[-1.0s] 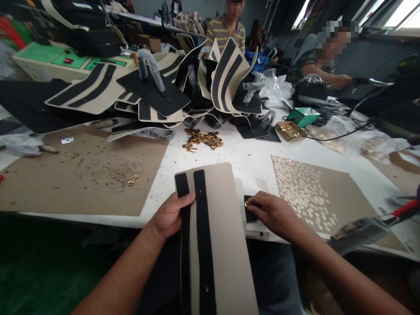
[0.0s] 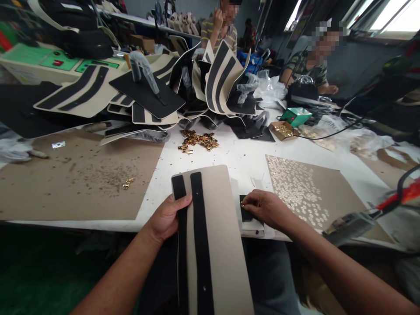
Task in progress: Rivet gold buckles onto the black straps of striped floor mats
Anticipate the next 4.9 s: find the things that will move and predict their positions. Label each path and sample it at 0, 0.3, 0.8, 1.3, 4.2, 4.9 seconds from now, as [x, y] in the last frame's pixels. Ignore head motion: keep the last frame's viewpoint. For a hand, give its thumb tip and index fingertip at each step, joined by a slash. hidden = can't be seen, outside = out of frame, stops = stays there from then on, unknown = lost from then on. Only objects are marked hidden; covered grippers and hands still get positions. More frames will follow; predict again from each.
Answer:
beige and black striped mat with wrapped handle: [211, 243] [217, 265] outside [266, 270] [249, 219] [249, 241]
left hand: [194, 199]/[199, 193] [205, 213]/[210, 207] [253, 264]/[251, 254] [248, 217]/[241, 218] [247, 204]/[241, 193] [247, 207]/[244, 197]
right hand: [246, 207]/[243, 208] [261, 209]/[254, 202] [268, 275]/[256, 259] [261, 214]/[258, 218] [346, 219]/[336, 217] [349, 234]/[337, 232]

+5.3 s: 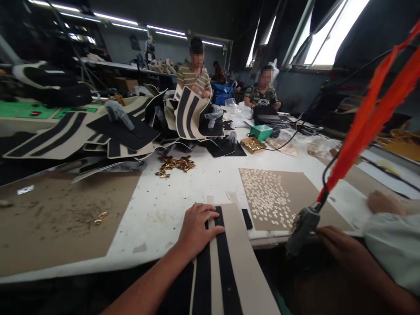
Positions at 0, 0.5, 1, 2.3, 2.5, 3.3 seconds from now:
gray electric screwdriver with orange tether: [302, 229] [302, 229] [302, 229] [278, 200] [239, 184] hidden
right hand: [319, 240]/[313, 237] [229, 222]/[228, 226] [220, 219]/[220, 223] [266, 203]/[266, 205] [222, 191]/[227, 197] unknown

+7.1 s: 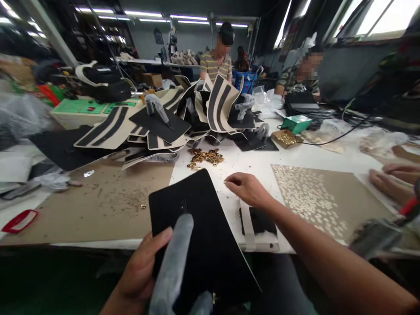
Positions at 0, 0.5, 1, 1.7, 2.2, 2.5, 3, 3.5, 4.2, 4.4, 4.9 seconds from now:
beige and black striped mat with wrapped handle: hidden hidden [215, 220] [215, 222] [215, 222] [214, 222] [214, 222] [214, 221] [214, 220] [216, 220] [245, 268]
gold buckle: hidden hidden hidden [260, 206] [253, 213] [253, 216] [253, 216] [253, 216] [253, 215] [253, 216] hidden
right hand: [227, 184]/[224, 186] [261, 211]/[254, 210] [257, 210]/[248, 207] [253, 208]/[248, 209] [258, 216]/[255, 215] [257, 218]/[256, 220] [259, 219]/[253, 216] [258, 217]/[253, 218] [258, 217]/[254, 219] [258, 217]/[255, 218] [292, 254]/[282, 241]

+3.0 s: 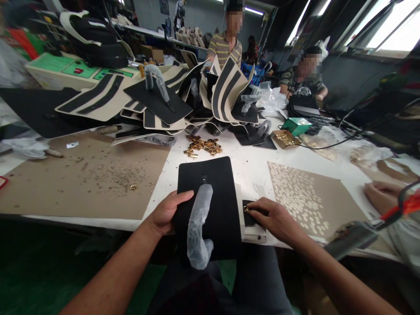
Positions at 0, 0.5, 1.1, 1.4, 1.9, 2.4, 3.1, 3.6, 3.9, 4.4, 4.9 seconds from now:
beige and black striped mat with wrapped handle: [208, 210] [208, 209] [208, 208] [210, 208] [236, 256] outside [250, 262] [252, 249] [251, 244] [253, 247] [250, 237]
small round metal washer: hidden hidden hidden hidden hidden hidden [245, 292] [254, 288] [256, 282] hidden hidden
right hand: [251, 212]/[245, 209] [250, 210]/[245, 210] [250, 210]/[246, 211] [251, 209]/[247, 211] [288, 246]/[278, 234] outside/[240, 292] [261, 226]/[253, 220] [257, 209]/[257, 210] [255, 205]/[256, 207] [256, 222]/[253, 221] [258, 208]/[256, 209]

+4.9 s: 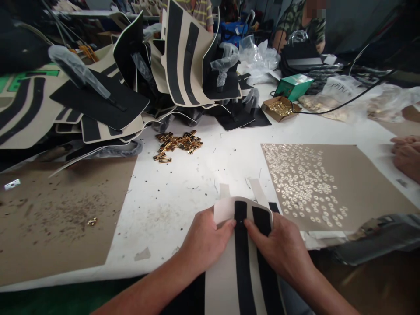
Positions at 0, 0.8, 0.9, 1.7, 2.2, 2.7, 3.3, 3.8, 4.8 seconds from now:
beige and black striped mat with wrapped handle: [243, 267] [242, 265] [244, 267] [241, 278] [241, 276] [242, 284] [240, 286] [243, 290] [241, 292]
gray electric screwdriver with orange tether: [377, 240] [377, 240] [377, 240] [377, 240] [377, 240] [377, 240] [377, 240] [377, 240] [367, 225]
left hand: [234, 222]/[239, 218] [228, 217]/[226, 193] [230, 218]/[229, 190] [236, 227]/[240, 219] [236, 228]/[238, 219] [239, 233]/[240, 222] stops
right hand: [250, 219]/[250, 218] [247, 215]/[248, 212] [247, 215]/[247, 209] [301, 224]/[293, 222] [296, 232]/[297, 238] [263, 229]/[261, 233] [241, 219]/[244, 224] [287, 252]/[282, 241] [298, 222]/[302, 224]

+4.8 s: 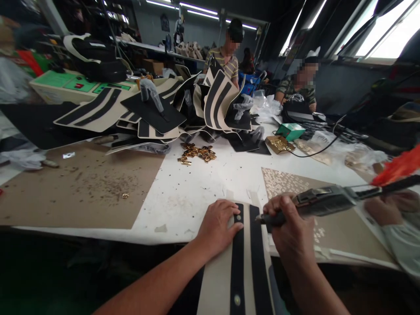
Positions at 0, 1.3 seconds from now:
gray electric screwdriver with orange tether: [314, 203] [256, 185]
right hand: [280, 198]/[283, 205] [237, 193]/[243, 201]

